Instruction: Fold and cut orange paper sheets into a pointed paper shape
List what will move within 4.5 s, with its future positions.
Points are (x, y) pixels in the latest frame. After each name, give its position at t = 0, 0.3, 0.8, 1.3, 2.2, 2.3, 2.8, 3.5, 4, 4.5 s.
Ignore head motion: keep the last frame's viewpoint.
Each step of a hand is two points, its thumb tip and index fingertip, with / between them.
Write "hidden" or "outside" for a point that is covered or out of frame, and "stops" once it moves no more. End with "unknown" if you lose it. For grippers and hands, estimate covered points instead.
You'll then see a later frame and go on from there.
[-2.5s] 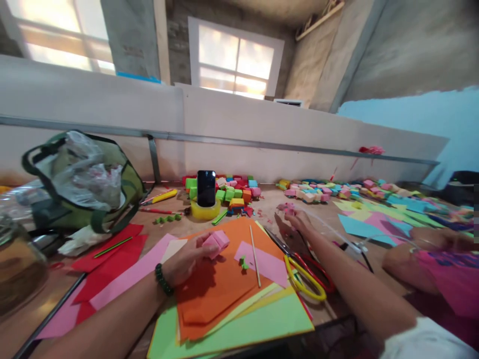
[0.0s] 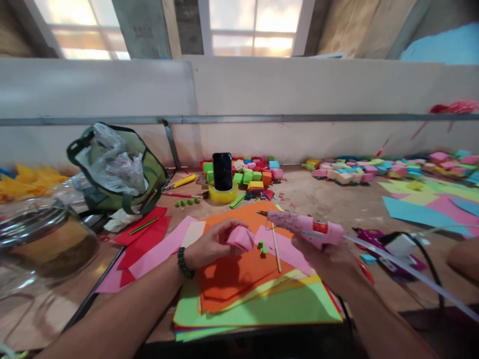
pink folded paper box: (241, 239) (240, 237) (218, 211) (216, 213) (234, 229) (238, 234) (243, 241) (243, 246) (243, 244) (250, 253)
pink hot glue gun: (308, 228) (320, 224) (325, 193) (318, 204) stops
small green paper piece: (263, 247) (263, 247) (263, 247) (263, 247) (265, 241) (269, 239) (261, 244) (258, 248) (258, 247) (264, 257)
left hand: (245, 252)/(248, 231) (244, 249)/(244, 230) (221, 215)/(224, 207) (219, 215)/(222, 207) (238, 242)/(238, 225) (242, 247)/(242, 229) (246, 255)/(247, 236) (251, 258)/(251, 240) (249, 255)/(250, 236) (244, 264)/(255, 244)
right hand: (290, 234)/(276, 218) (302, 226)/(297, 224) (316, 195)/(326, 211) (320, 218)/(334, 223) (264, 249)/(264, 250) (270, 245)/(268, 244) (263, 253)/(264, 252) (261, 256)/(261, 258) (275, 245)/(275, 244) (270, 255)/(266, 249)

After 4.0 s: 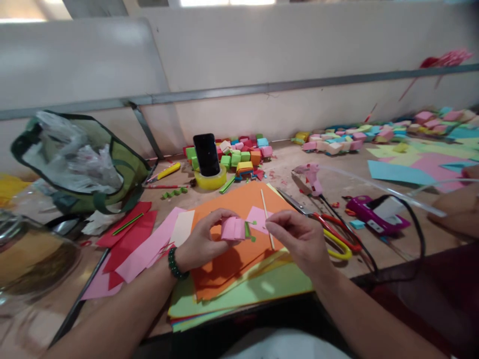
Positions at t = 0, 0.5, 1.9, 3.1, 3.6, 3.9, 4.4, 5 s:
pink folded paper box: (233, 229) (239, 237) (237, 238) (240, 235) (240, 229) (249, 176) (265, 151) (268, 154)
small green paper piece: (248, 230) (254, 240) (251, 239) hidden hidden hidden hidden hidden
left hand: (240, 240)/(240, 220) (236, 248)/(245, 228) (235, 247)/(244, 228) (243, 248)/(243, 222) (241, 240)/(236, 202) (230, 225)/(217, 190) (222, 216)/(223, 201) (218, 211)/(220, 200)
right hand: (265, 226)/(265, 225) (261, 237)/(255, 232) (254, 239)/(256, 213) (247, 248)/(246, 221) (250, 240)/(236, 210) (250, 185)/(246, 155) (261, 153)/(265, 150) (262, 147)/(266, 143)

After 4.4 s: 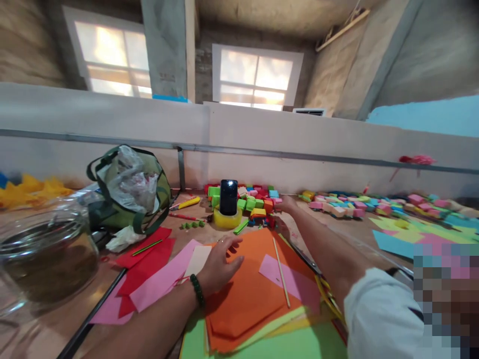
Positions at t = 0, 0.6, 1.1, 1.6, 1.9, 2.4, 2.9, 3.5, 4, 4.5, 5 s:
orange paper sheet: (249, 285) (249, 285) (249, 285) (249, 285) (249, 285) (249, 285) (266, 285) (279, 319) (279, 315) (260, 302) (254, 293)
left hand: (241, 258)/(243, 242) (236, 252)/(239, 241) (258, 289)/(258, 282) unknown
right hand: (274, 204)/(277, 202) (276, 200)/(279, 197) (281, 313)/(277, 311) (297, 292)/(302, 287) (298, 290)/(298, 280) (268, 338)/(259, 305) (238, 337)/(234, 340) (324, 353)/outside (315, 307)/(308, 293) (289, 296)/(291, 301) (276, 285)/(279, 257)

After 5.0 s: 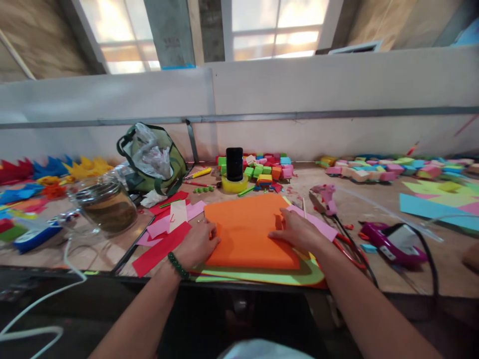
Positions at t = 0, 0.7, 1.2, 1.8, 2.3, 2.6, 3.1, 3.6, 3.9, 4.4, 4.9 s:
orange paper sheet: (247, 234) (250, 241) (245, 252) (251, 259) (244, 249) (246, 247) (250, 244) (256, 243) (253, 250) (259, 253) (259, 257)
left hand: (217, 238)/(214, 240) (222, 232)/(211, 215) (219, 231)/(220, 224) (223, 242)/(221, 237) (219, 236)/(217, 230) (220, 236)/(218, 229) (216, 229)/(216, 229) (218, 225)/(214, 231) (216, 229)/(210, 237) (215, 227)/(209, 240) (214, 229)/(206, 236)
right hand: (271, 233)/(279, 214) (273, 224)/(276, 227) (280, 223)/(278, 220) (295, 212)/(292, 220) (300, 212)/(292, 205) (284, 233)/(284, 213) (287, 223)/(288, 225) (291, 222)/(292, 224) (293, 223)/(295, 230) (297, 227)/(298, 226) (296, 228)/(298, 229)

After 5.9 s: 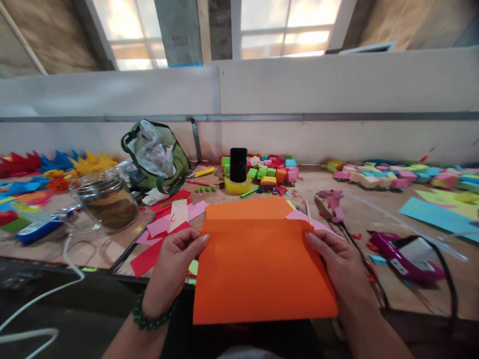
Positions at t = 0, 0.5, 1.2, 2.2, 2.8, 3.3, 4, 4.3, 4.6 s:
orange paper sheet: (260, 268) (259, 271) (262, 272) (258, 267) (255, 266) (257, 229) (252, 228) stops
left hand: (212, 236)/(202, 245) (212, 236)/(199, 248) (212, 238)/(200, 249) (208, 232)/(197, 248) (207, 227)/(198, 243) (223, 199)/(216, 207) (222, 212)/(219, 215) (225, 213)/(226, 207) (236, 218)/(236, 223)
right hand: (303, 236)/(305, 239) (304, 235)/(306, 239) (310, 233)/(307, 238) (310, 233)/(305, 238) (308, 228)/(303, 236) (292, 199)/(293, 210) (277, 218)/(280, 224) (276, 219)/(280, 224) (276, 220)/(280, 219)

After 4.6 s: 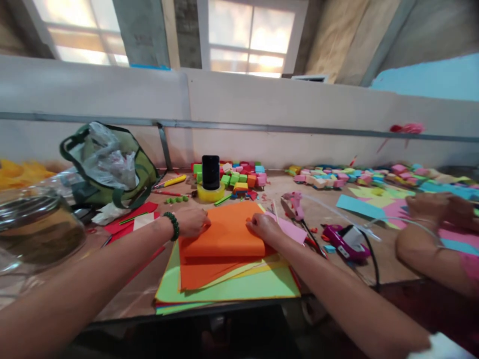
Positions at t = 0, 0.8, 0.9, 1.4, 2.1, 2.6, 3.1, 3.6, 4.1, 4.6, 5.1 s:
left hand: (209, 227)/(209, 232) (225, 235)/(231, 237) (219, 235)/(228, 240) (207, 235)/(222, 244) (215, 242)/(220, 245) (212, 241)/(221, 244) (210, 241)/(222, 245) (203, 280)/(215, 261) (167, 273)/(182, 262) (201, 275)/(203, 270) (193, 285)/(195, 269)
right hand: (248, 224)/(252, 223) (242, 230)/(238, 231) (241, 234)/(230, 238) (245, 248)/(227, 255) (236, 262)/(220, 269) (260, 269)/(247, 275) (253, 265)/(235, 264) (246, 269)/(235, 273) (248, 270)/(235, 274) (268, 269)/(251, 272) (273, 269)/(255, 270)

